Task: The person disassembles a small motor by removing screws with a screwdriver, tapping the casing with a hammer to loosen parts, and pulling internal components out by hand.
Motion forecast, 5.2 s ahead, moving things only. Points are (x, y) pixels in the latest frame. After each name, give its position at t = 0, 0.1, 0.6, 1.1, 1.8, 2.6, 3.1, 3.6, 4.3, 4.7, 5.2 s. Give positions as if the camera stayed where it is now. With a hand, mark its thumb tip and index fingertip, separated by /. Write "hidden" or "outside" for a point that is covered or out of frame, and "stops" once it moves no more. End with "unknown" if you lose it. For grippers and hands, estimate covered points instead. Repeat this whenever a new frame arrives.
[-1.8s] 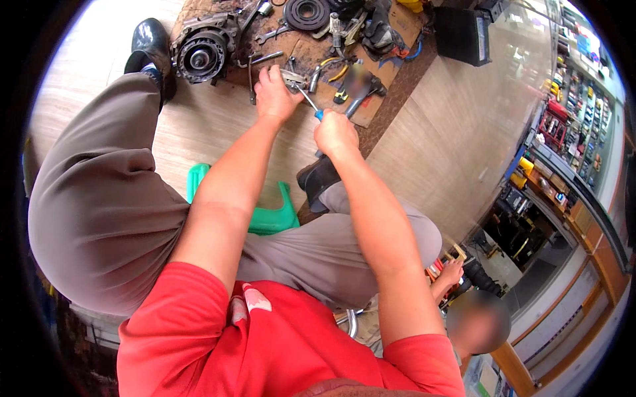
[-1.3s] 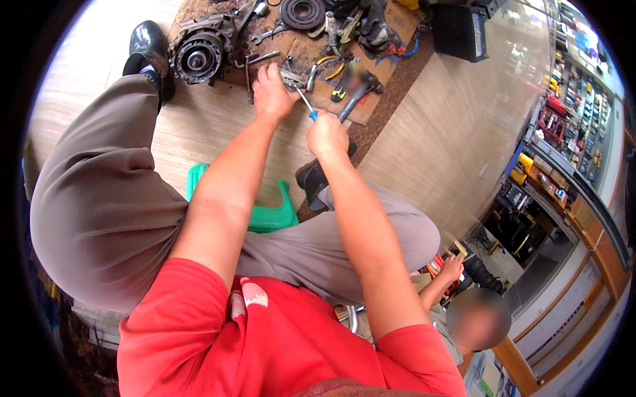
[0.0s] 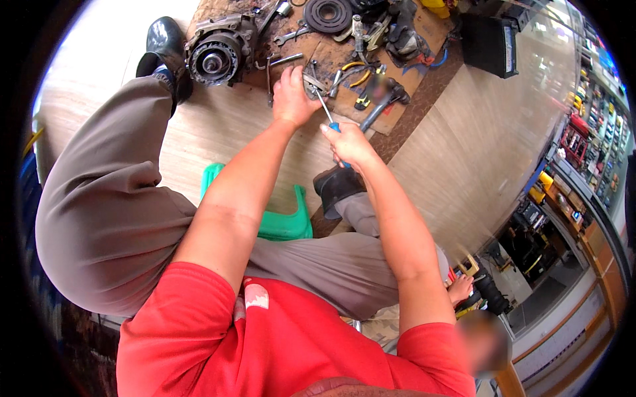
blue-handled screwdriver: (332, 123) (331, 124) (336, 120) (347, 119) (334, 122) (346, 117) (355, 106) (342, 117) (351, 102) (358, 95) (348, 131)
right hand: (321, 127)/(330, 143) (320, 126)/(329, 142) (327, 124)/(338, 139) (344, 126)/(355, 137) (328, 127)/(335, 137) (340, 125)/(350, 141) (367, 117)/(366, 114) (329, 121)/(337, 136) (368, 114)/(365, 114) (359, 108)/(371, 105) (346, 139)/(351, 146)

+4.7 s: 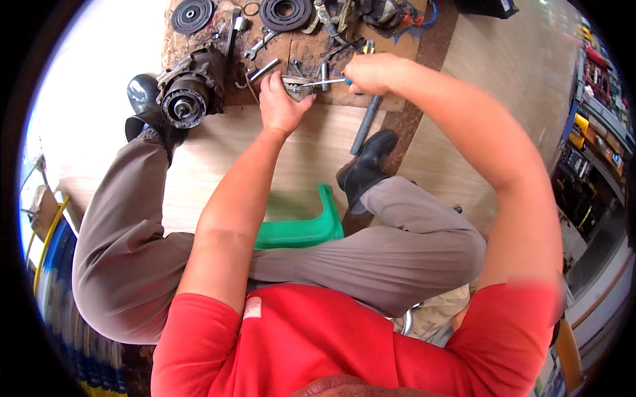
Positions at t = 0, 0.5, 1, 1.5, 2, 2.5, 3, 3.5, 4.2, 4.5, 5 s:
blue-handled screwdriver: (345, 80) (345, 122) (342, 111) (343, 108) (344, 105) (346, 100) (339, 111) (342, 91) (331, 118) (333, 108) (332, 107)
right hand: (350, 94)/(363, 87) (345, 132)/(355, 136) (343, 120)/(353, 123) (343, 114)/(353, 118) (345, 110)/(355, 114) (345, 106)/(357, 108) (335, 117)/(346, 124) (342, 101)/(357, 101) (324, 119)/(332, 142) (327, 112)/(339, 123) (328, 111)/(342, 118)

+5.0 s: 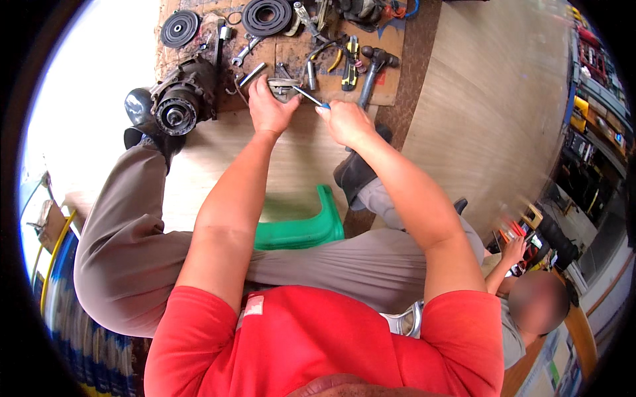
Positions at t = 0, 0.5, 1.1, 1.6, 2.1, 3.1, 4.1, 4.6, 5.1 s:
blue-handled screwdriver: (323, 105) (322, 111) (339, 105) (358, 136) (334, 137) (311, 125) (318, 108) (313, 113) (321, 113)
metal motor end housing: (282, 89) (284, 89) (281, 86) (293, 92) (298, 94) (282, 94) (286, 81) (292, 75) (290, 75)
round metal cover plate: (283, 82) (284, 82) (280, 78) (293, 85) (295, 90) (280, 88) (288, 75) (294, 68) (292, 68)
left hand: (297, 96)/(265, 75) (298, 95)/(265, 72) (292, 98)/(256, 68) (306, 107)/(268, 88) (314, 110)/(272, 88) (298, 106)/(256, 86) (301, 92)/(261, 65) (299, 94)/(281, 59) (302, 94)/(262, 65)
right hand: (319, 110)/(334, 115) (316, 113)/(329, 123) (334, 112)/(347, 114) (360, 153)/(371, 144) (339, 151)/(344, 141) (317, 136)/(318, 121) (322, 118)/(329, 115) (318, 127)/(325, 118) (324, 125)/(332, 119)

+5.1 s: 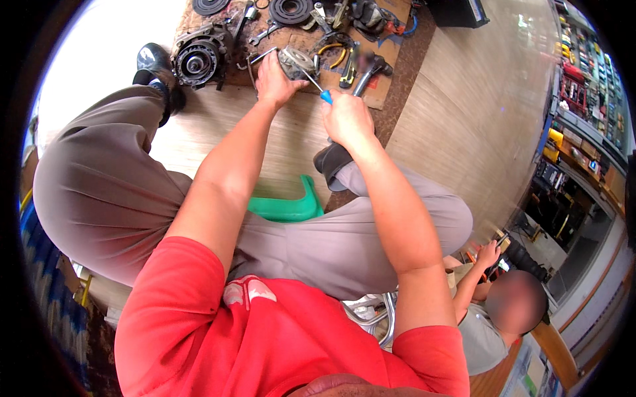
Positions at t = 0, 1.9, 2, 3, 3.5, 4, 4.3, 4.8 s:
blue-handled screwdriver: (324, 94) (326, 95) (322, 95) (309, 106) (304, 96) (428, 82) (490, 113) (501, 145)
metal motor end housing: (295, 65) (301, 64) (300, 64) (290, 70) (286, 81) (276, 83) stops
round metal cover plate: (299, 59) (301, 59) (300, 60) (294, 64) (288, 49) (286, 42) stops
left hand: (304, 83)/(273, 50) (308, 80)/(283, 49) (308, 80)/(283, 49) (301, 87)/(277, 55) (285, 103)/(267, 72) (249, 97)/(247, 90) (248, 86)/(245, 71) (281, 58)/(281, 52)
right hand: (326, 105)/(333, 102) (325, 97)/(319, 103) (324, 97)/(317, 103) (312, 111)/(319, 111) (308, 93)/(300, 104) (425, 102)/(416, 99) (487, 135)/(482, 116) (500, 142)/(494, 125)

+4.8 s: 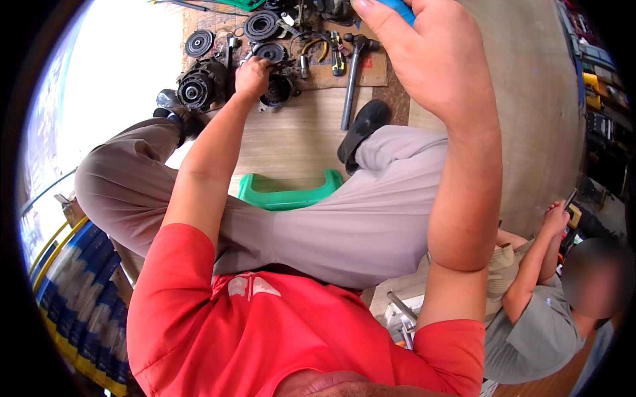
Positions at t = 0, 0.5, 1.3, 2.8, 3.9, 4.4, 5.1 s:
blue-handled screwdriver: (394, 6) outside outside (338, 0) (386, 35) (339, 51) (337, 43)
brush holder plate with brass guides: (273, 71) (271, 73) (311, 52) (320, 47) outside outside outside
left hand: (270, 69)/(270, 64) (260, 71)/(263, 72) (290, 56)/(296, 54) (293, 47)/(305, 41) outside unknown
right hand: outside (333, 7)/(352, 3) (357, 5)/(375, 5) (352, 18)/(354, 23) (385, 43)/(392, 46) (342, 58)/(349, 56) (324, 50)/(329, 54)

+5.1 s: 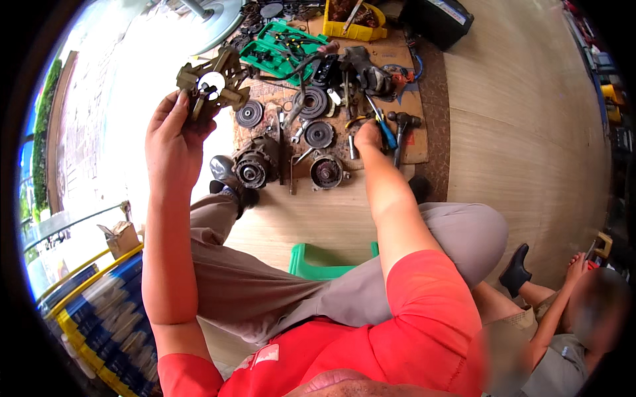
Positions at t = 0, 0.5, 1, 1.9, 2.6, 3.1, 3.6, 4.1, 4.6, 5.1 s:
brush holder plate with brass guides: (213, 84) (200, 61) (253, 40) (265, 33) (239, 38) (247, 40) (253, 45) (261, 46) (263, 54) (264, 74)
yellow-handled pliers: (358, 121) (333, 112) (282, 99) (296, 87) (313, 72) (330, 71) (334, 72) (336, 75) (335, 87) (325, 109)
left hand: (183, 98)/(193, 89) (172, 77)/(183, 68) (222, 54)/(234, 48) (234, 44)/(244, 39) (208, 56)/(220, 45) (211, 55)/(222, 45) (217, 54)/(229, 47) (223, 52)/(236, 45) (228, 55)/(239, 51) (230, 75)/(243, 72)
right hand: (367, 123)/(372, 126) (334, 124)/(334, 119) (290, 123)/(282, 114) (313, 74)/(315, 67) (310, 97)/(317, 78) (324, 85)/(339, 55) (328, 91)/(332, 63) (329, 95)/(331, 87) (321, 103)/(336, 99) (310, 112)/(333, 118)

